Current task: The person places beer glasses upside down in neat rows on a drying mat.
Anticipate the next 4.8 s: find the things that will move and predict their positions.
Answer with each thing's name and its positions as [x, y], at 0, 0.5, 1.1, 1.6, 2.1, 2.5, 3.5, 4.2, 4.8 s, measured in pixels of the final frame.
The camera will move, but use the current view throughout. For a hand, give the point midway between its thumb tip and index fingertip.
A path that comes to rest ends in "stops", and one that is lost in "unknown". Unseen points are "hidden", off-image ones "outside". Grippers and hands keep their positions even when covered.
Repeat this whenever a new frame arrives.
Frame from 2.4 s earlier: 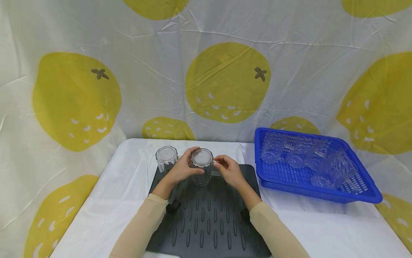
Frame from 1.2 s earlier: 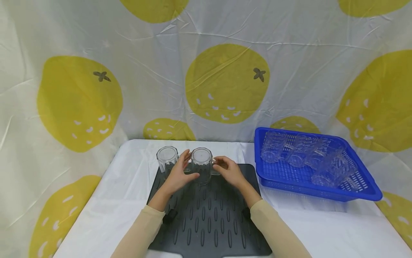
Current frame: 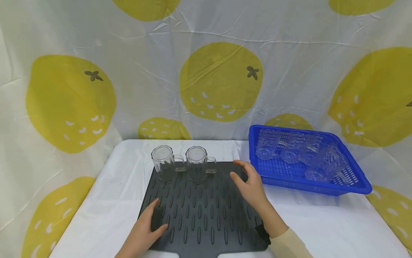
left hand: [168, 213] [172, 224] stops
right hand: [236, 167] [248, 170] [270, 168] [302, 165] [328, 161] [349, 165] [347, 174] [345, 170] [354, 164]

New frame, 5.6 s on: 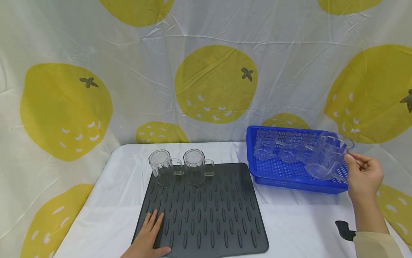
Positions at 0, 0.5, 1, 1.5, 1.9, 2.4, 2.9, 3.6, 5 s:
clear beer glass with handle: [328, 156] [321, 155] [307, 156] [291, 160] [281, 163] [268, 166] [257, 171] [246, 171] [229, 178]
right hand: [356, 156] [349, 155] [336, 156] [317, 161] [307, 164] [294, 168] [282, 170] [270, 170] [251, 176]

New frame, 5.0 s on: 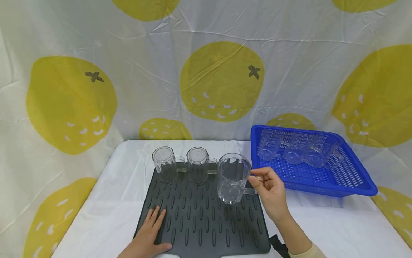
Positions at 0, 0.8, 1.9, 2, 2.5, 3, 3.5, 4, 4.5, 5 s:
clear beer glass with handle: [232, 178] [232, 180] [220, 191] [219, 195] [220, 204] [217, 204] [215, 197] [214, 197] [216, 196] [218, 195]
right hand: [255, 177] [254, 178] [242, 192] [242, 196] [241, 202] [243, 194] [258, 184] [259, 184] [258, 183] [256, 180]

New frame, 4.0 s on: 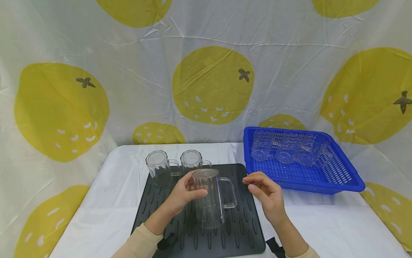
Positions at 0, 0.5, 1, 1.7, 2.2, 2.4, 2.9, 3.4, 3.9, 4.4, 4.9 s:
clear beer glass with handle: [209, 199] [210, 197] [213, 197] [216, 195] [217, 196] [218, 194] [224, 184] [224, 176] [224, 172] stops
left hand: [209, 181] [213, 186] [216, 189] [218, 189] [220, 188] [222, 185] [227, 178] [228, 169] [227, 164] stops
right hand: [252, 184] [251, 183] [249, 180] [238, 186] [238, 189] [239, 187] [243, 181] [242, 173] [241, 168] stops

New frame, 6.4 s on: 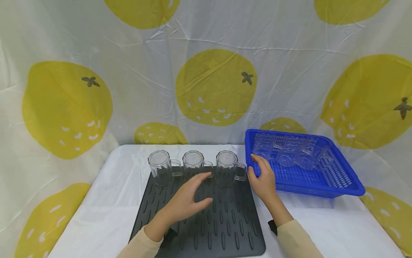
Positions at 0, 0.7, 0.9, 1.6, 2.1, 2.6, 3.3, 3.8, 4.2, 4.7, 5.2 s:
left hand: [216, 186] [172, 223] [168, 230] stops
right hand: [255, 162] [255, 163] [256, 162] [272, 148] [285, 140] [286, 141] [282, 145] stops

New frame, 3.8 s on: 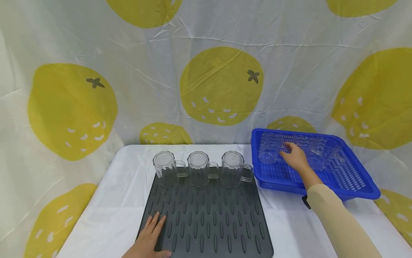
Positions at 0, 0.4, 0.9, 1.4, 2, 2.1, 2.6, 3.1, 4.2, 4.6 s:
clear beer glass with handle: [270, 148] [270, 148] [271, 148] [273, 149] [277, 151] [278, 149] [283, 143] [280, 140] [256, 148] [238, 155]
right hand: [288, 147] [288, 148] [288, 148] [289, 148] [294, 145] [296, 144] [302, 141] [300, 139] [282, 147] [263, 154]

